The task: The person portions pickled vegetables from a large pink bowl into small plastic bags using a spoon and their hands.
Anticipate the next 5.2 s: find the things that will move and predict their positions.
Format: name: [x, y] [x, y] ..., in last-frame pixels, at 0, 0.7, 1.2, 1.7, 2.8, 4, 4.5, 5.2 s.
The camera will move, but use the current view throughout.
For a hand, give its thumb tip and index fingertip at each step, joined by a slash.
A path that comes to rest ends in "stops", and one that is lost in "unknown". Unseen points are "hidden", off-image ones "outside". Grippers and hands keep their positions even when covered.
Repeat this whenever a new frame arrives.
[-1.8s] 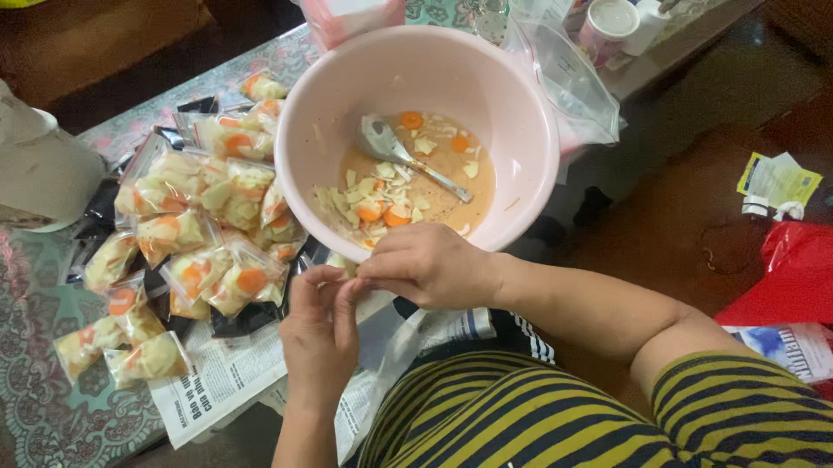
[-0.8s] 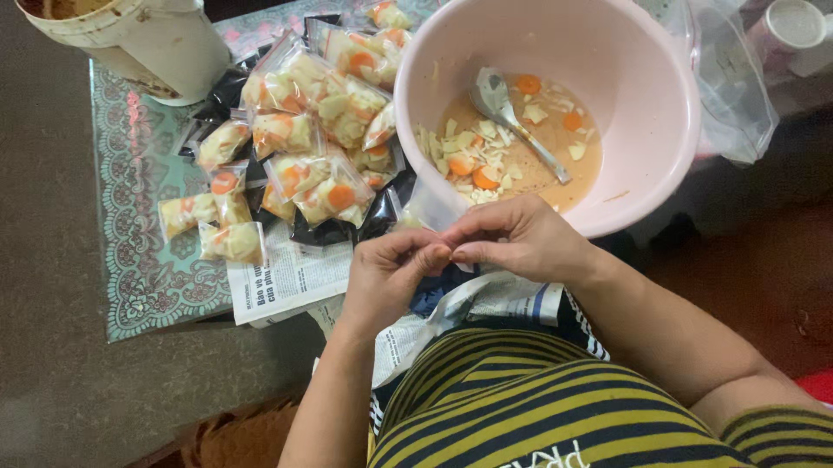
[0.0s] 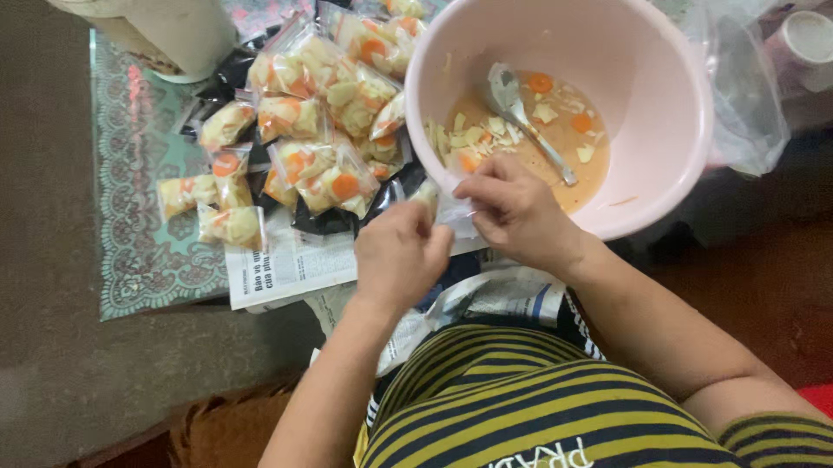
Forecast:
small clear zip bag: [452, 216] [405, 186] [403, 187] [396, 186] [390, 194] [390, 188] [374, 188] [377, 149]
large metal spoon: [521, 114] [521, 112] [533, 81] [582, 80] [485, 146] [504, 154] [536, 221] [464, 168]
left hand: [440, 225]/[431, 222] [413, 208]/[408, 198] [410, 210]/[407, 201] [404, 212]/[399, 203] [395, 215]/[385, 205] [393, 212]/[382, 203] [370, 207]/[359, 198] [378, 175]/[365, 169]
right hand: [470, 209]/[456, 194] [550, 165]/[563, 154] [600, 51]/[602, 52] [598, 68]/[593, 75] [515, 162]/[503, 160] [533, 170]/[518, 164] [563, 241]/[532, 227] [492, 193]/[482, 193]

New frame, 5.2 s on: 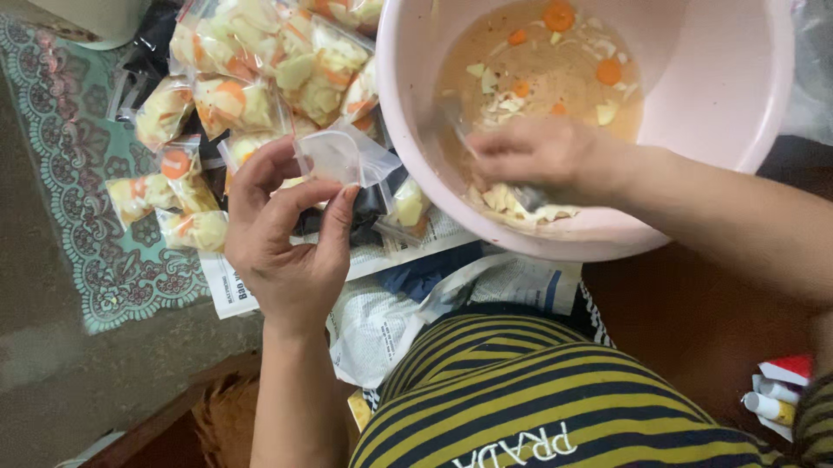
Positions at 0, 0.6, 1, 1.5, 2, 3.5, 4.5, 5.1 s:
small clear zip bag: [345, 157] [360, 153] [349, 147] [331, 140] [443, 50] [572, 132] [521, 146] [523, 148]
large metal spoon: [466, 138] [479, 45] [537, 107] [497, 164] [568, 43] [712, 61] [726, 119] [638, 122]
left hand: [351, 193]/[332, 189] [357, 185]/[341, 174] [356, 179]/[338, 171] [329, 176]/[311, 168] [436, 128]/[422, 123] [568, 140]/[557, 136] [511, 149]/[505, 146] [513, 161]/[505, 159]
right hand: [504, 178]/[490, 173] [509, 85]/[497, 90] [597, 120]/[575, 112] [537, 173]/[518, 169] [601, 61]/[589, 55] outside [756, 59]/[754, 61] [740, 39]/[725, 55]

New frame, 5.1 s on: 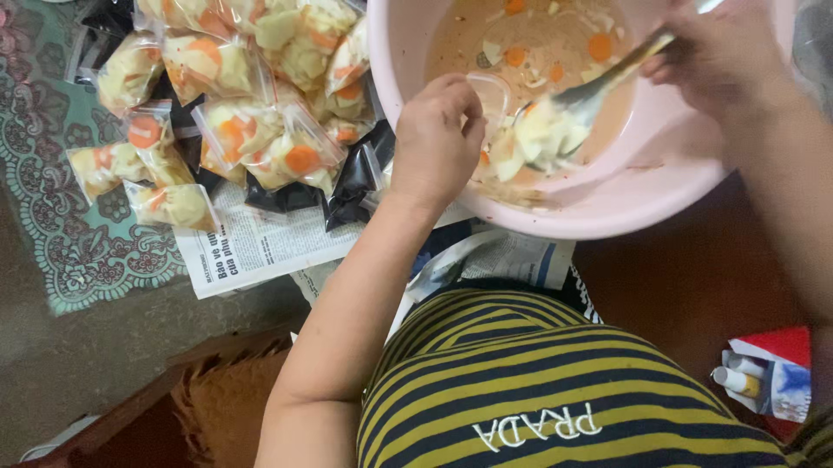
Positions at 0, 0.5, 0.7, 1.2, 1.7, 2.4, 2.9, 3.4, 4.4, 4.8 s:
small clear zip bag: [488, 107] [519, 119] [518, 106] [507, 104] [495, 102] [451, 76] [500, 112] [488, 92] [493, 99] [499, 103]
large metal spoon: [592, 94] [622, 48] [615, 48] [595, 66] [648, 66] [542, 94] [651, 11] [587, 52] [492, 34] [492, 34]
left hand: [478, 120]/[471, 118] [497, 125]/[499, 122] [499, 119]/[502, 122] [494, 119]/[493, 119] [479, 115]/[476, 120] [453, 90]/[431, 86] [480, 125]/[483, 119] [472, 119]/[475, 123] [482, 122]/[485, 121] [480, 120]/[484, 121]
right hand: [676, 13]/[664, 29] outside/[719, 28] [697, 28]/[682, 49] [675, 81]/[675, 85] [701, 2]/[689, 26] [599, 11]/[591, 32] [802, 27]/[758, 40] [716, 97]/[706, 85] [501, 101]/[502, 82] [508, 100]/[507, 81]

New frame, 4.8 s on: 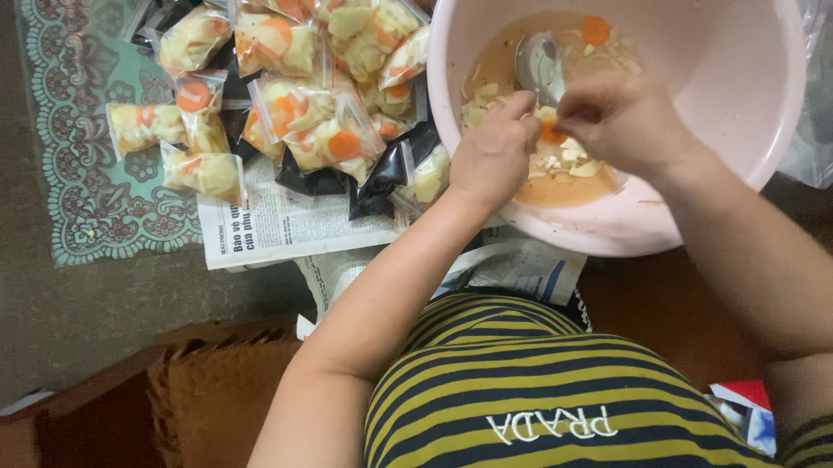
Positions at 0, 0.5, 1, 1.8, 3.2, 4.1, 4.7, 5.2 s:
small clear zip bag: [547, 130] [544, 135] [542, 133] [535, 147] [532, 146] [541, 147] [539, 149] [546, 151]
left hand: [527, 142]/[530, 144] [527, 138]/[531, 139] [526, 139]/[525, 141] [520, 132]/[526, 127] [521, 133]/[528, 126] [524, 146]/[525, 148] [525, 141]/[526, 142] [524, 152]/[528, 157]
right hand: [555, 129]/[556, 113] [588, 152]/[547, 130] [566, 148]/[554, 122] [559, 148]/[561, 133] [545, 171]/[523, 149] [543, 163]/[535, 146] [569, 145]/[563, 136] [562, 150]/[563, 140]

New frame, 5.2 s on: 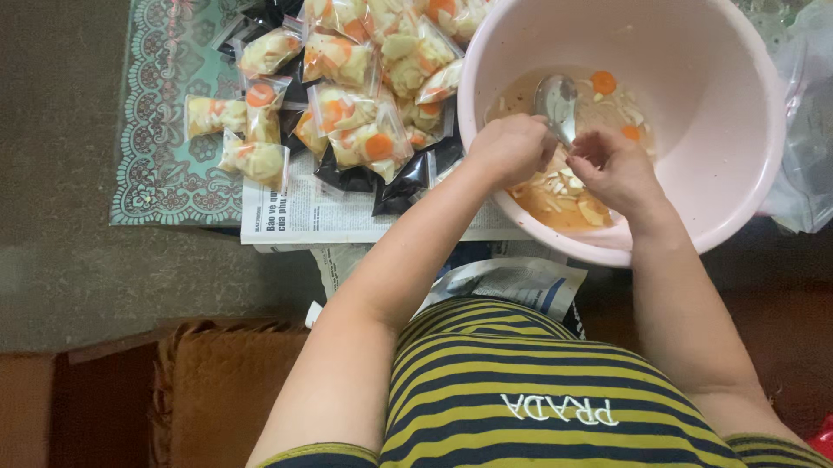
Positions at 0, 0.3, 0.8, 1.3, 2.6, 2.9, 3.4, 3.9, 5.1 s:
left hand: [535, 160]/[538, 165] [538, 172]/[539, 172] [539, 176]/[544, 173] [546, 174]/[540, 167] [539, 164]/[554, 161] [535, 181]/[548, 182] [539, 158]/[544, 161] [532, 147]/[537, 154] [531, 142]/[536, 144]

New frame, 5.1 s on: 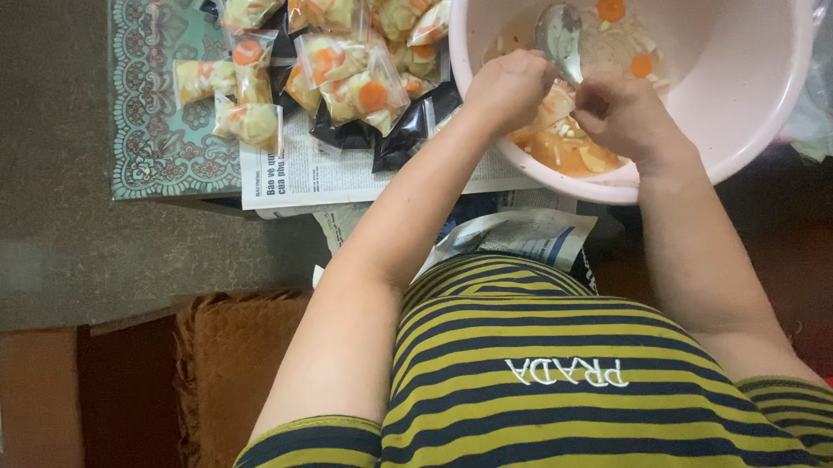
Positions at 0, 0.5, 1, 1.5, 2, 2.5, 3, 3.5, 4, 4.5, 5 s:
small clear zip bag: [553, 105] [552, 109] [553, 106] [549, 114] [547, 114] [545, 119] [546, 117] [554, 116] [561, 113] [553, 110] [586, 86]
left hand: [534, 87]/[539, 89] [538, 87]/[541, 87] [537, 93]/[540, 95] [541, 100]/[545, 103] [542, 95]/[552, 93] [538, 98]/[547, 97] [535, 94]/[541, 87] [547, 92]/[550, 84] [585, 86]/[566, 93] [567, 68]/[551, 87] [575, 50]/[560, 62]
right hand: [578, 117]/[582, 106] [575, 121]/[569, 107] [571, 128]/[565, 112] [561, 110]/[562, 105] [564, 104]/[559, 92] [557, 107]/[548, 92] [563, 105]/[564, 83] [572, 95]/[579, 69] [577, 92]/[589, 65] [567, 90]/[579, 56] [619, 87]/[640, 48]

